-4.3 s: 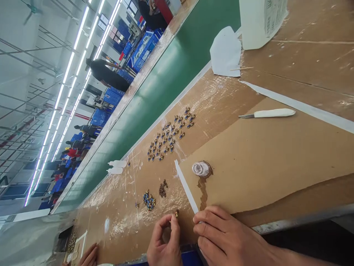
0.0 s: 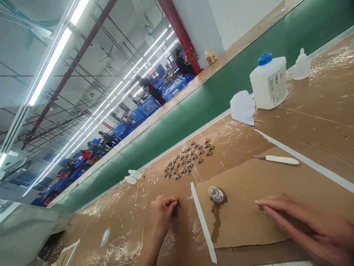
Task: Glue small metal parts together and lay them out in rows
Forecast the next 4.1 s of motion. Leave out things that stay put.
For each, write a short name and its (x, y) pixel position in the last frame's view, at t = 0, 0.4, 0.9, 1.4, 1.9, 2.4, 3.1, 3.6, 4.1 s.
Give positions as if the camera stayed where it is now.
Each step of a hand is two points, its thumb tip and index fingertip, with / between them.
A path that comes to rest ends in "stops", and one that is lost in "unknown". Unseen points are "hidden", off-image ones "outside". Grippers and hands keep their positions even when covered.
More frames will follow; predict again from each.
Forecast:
left hand: (174, 202)/(176, 203) (175, 201)/(178, 203) (176, 199)/(180, 204) (187, 225)/(188, 233) (187, 233)/(190, 242) (189, 244)/(193, 243) (191, 246)/(197, 244) stops

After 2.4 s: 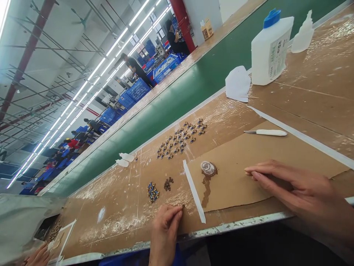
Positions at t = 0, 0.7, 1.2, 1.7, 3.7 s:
left hand: (181, 211)/(185, 210) (183, 213)/(188, 211) (183, 213)/(187, 210) (184, 213)/(189, 210) (148, 190)/(144, 190)

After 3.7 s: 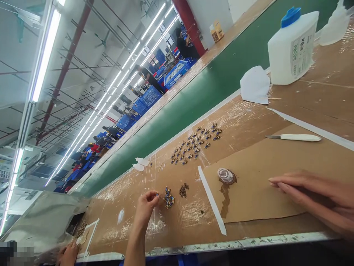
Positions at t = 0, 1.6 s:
small gold and blue metal part: (160, 196) (208, 168)
left hand: (163, 196)/(160, 195) (208, 165)/(204, 167)
right hand: (284, 192)/(273, 182) (298, 182)/(285, 179)

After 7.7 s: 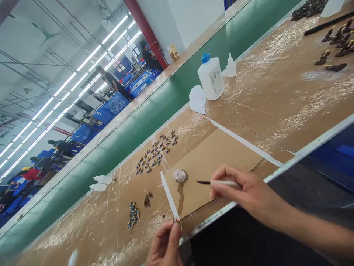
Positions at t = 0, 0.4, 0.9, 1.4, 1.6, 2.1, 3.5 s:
white-handled knife: (220, 183) (214, 155) (215, 156) (215, 156) (215, 155) (217, 160) (215, 161)
small gold and blue metal part: (176, 221) (171, 173) (175, 170) (176, 169) (176, 169) (153, 208) hidden
left hand: (176, 218)/(168, 217) (172, 174)/(168, 176) (177, 168)/(172, 174) (177, 168)/(173, 174) (177, 167)/(174, 174) (156, 207)/(149, 209) unknown
right hand: (210, 182)/(214, 187) (210, 151)/(206, 153) (212, 153)/(207, 155) (212, 153)/(207, 155) (212, 153)/(207, 155) (212, 157)/(207, 160) (213, 161)/(206, 159)

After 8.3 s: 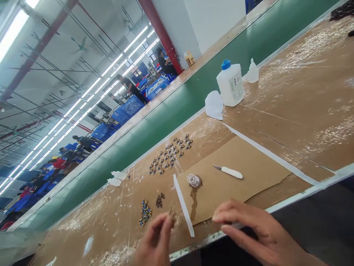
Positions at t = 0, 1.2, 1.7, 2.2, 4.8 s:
small brown metal disc: hidden hidden hidden (164, 196) (172, 220)
left hand: (165, 206)/(162, 204) (159, 151)/(158, 154) (158, 196)/(162, 196) (160, 196)/(163, 197) (138, 211)/(135, 208)
right hand: (223, 226)/(216, 226) (241, 173)/(235, 168) unknown

